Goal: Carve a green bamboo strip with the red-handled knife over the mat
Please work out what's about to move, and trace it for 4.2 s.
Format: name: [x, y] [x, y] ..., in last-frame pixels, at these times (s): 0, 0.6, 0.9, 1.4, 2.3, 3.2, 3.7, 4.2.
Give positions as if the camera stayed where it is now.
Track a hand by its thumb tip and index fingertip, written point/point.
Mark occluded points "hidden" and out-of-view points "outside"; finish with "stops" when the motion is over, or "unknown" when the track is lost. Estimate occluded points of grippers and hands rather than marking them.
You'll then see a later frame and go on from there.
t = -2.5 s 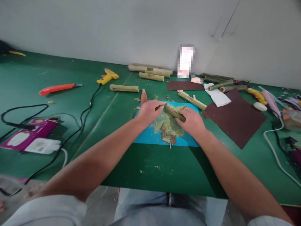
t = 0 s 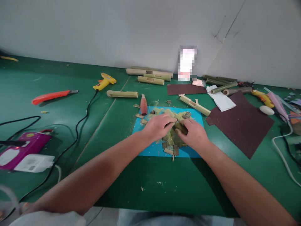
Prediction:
small folded sandpaper piece: [169, 124] [166, 114] [168, 115] [174, 127] [170, 124] [170, 122] [166, 118] [165, 118]
left hand: [173, 121]/[175, 120] [169, 117]/[172, 116] [170, 118]/[173, 117] [174, 122]/[177, 121] [171, 120]/[175, 117] [172, 120]/[174, 119] [169, 118]/[172, 115] [169, 117]/[171, 115]

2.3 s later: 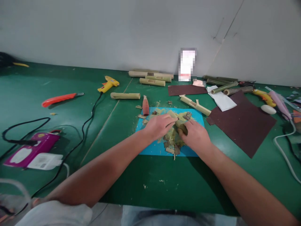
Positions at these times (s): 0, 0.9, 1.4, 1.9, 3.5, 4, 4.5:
small folded sandpaper piece: [171, 124] [171, 122] [167, 118] [166, 118] hidden hidden hidden

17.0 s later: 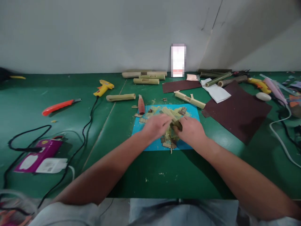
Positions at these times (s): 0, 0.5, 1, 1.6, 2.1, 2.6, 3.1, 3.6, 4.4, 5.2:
small folded sandpaper piece: [167, 123] [162, 113] [168, 123] [166, 123] [161, 113] [162, 114] [163, 115] [169, 124] [161, 114] [169, 126]
left hand: [170, 120]/[173, 119] [164, 113]/[168, 110] [170, 120]/[173, 119] [167, 118]/[170, 117] [167, 117]/[169, 115] unknown

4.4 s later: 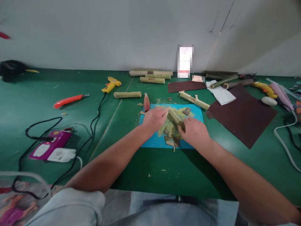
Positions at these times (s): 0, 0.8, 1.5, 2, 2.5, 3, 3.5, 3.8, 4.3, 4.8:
small folded sandpaper piece: [166, 113] [173, 125] [168, 115] [172, 125] [172, 123] [172, 126] [169, 117] [170, 120] [175, 129] [170, 122]
left hand: [169, 115]/[171, 115] [175, 121]/[176, 123] [172, 117]/[173, 119] [173, 120]/[174, 121] [175, 122]/[175, 123] [174, 121]/[174, 125] [174, 120]/[174, 123] [174, 121]/[176, 122] [175, 121]/[173, 125] unknown

